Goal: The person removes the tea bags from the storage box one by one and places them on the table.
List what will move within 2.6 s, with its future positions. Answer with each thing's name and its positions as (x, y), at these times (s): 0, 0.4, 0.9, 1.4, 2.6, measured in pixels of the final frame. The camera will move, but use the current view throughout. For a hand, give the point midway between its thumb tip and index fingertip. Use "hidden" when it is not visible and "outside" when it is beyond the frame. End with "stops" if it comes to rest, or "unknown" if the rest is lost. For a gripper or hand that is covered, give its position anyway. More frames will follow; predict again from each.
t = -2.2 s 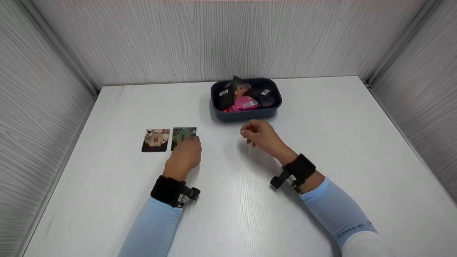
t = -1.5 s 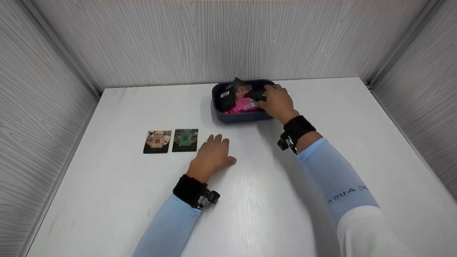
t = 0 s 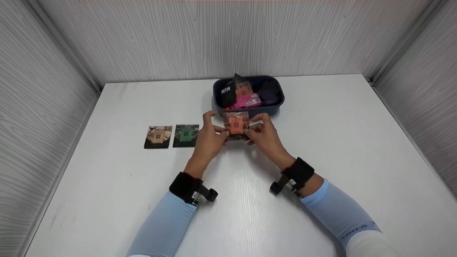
orange-red tea bag: (236, 126) (217, 134) (216, 136) (211, 134) (212, 133)
left hand: (222, 121) (210, 131) (222, 140) (222, 141) unknown

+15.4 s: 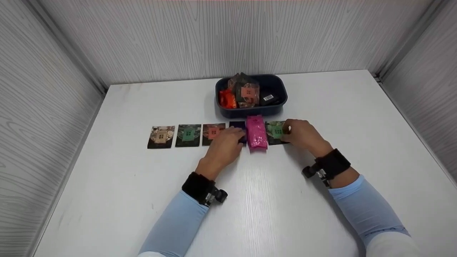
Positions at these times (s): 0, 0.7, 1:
left hand: (241, 135) (236, 125) unknown
right hand: (280, 132) (278, 117) unknown

